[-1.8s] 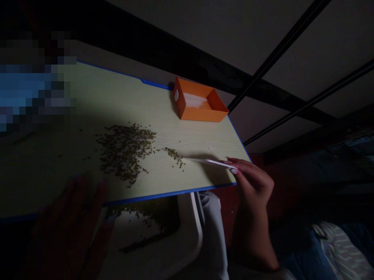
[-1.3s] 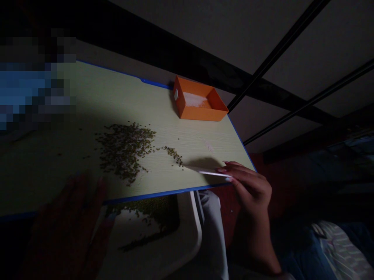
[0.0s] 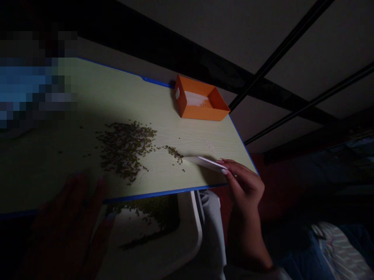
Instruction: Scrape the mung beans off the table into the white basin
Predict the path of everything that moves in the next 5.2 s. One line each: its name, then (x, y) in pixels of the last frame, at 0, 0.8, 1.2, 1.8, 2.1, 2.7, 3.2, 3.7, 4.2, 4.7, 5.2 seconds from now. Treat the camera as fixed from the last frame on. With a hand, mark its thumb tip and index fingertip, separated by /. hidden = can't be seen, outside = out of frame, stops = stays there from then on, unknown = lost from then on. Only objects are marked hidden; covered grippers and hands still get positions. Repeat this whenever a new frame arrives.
white plastic scraper: (207, 163) (209, 168) (209, 168) (201, 167) (202, 166) (200, 164) (196, 164) (186, 162) (187, 168) (185, 176) (190, 170)
right hand: (222, 172)/(218, 167) (224, 177)/(221, 173) (223, 177)/(220, 173) (217, 173)/(216, 165) (219, 171)/(217, 163) (218, 167)/(215, 161) (213, 166)/(210, 160) (202, 155)/(200, 151) (203, 160)/(199, 157) (203, 167)/(199, 165) (207, 162)/(203, 160)

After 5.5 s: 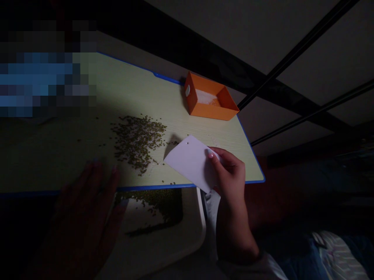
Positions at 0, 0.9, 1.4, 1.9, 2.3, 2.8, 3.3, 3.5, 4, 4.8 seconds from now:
white plastic scraper: (191, 161) (198, 174) (187, 173) (184, 170) (180, 169) (223, 151) (200, 138) (193, 142) (201, 128) (215, 153)
small cluster of mung beans: (180, 145) (180, 146) (180, 146) (180, 146) (180, 146) (180, 146) (180, 146) (178, 152) stops
right hand: (208, 154)/(205, 151) (215, 166)/(213, 164) (204, 162)/(202, 159) (199, 158)/(197, 155) (196, 159)/(191, 156) (240, 145)/(237, 146) (215, 132)/(212, 132) (209, 136)/(206, 135) (216, 126)/(211, 124) (229, 145)/(226, 145)

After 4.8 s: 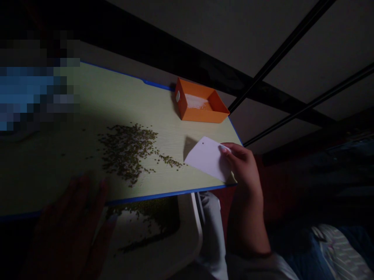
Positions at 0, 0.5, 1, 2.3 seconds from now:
white plastic scraper: (208, 158) (210, 159) (210, 164) (200, 166)
right hand: (221, 148)/(219, 149) (224, 150)/(221, 150) (224, 154)/(222, 154) (214, 155)/(210, 156)

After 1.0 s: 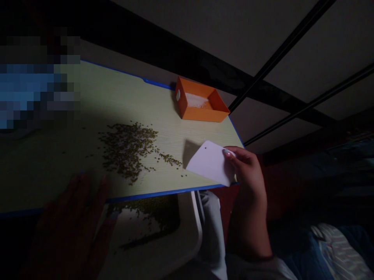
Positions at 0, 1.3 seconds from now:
white plastic scraper: (210, 163) (200, 164)
right hand: (224, 153)/(222, 153) (214, 154)/(210, 155)

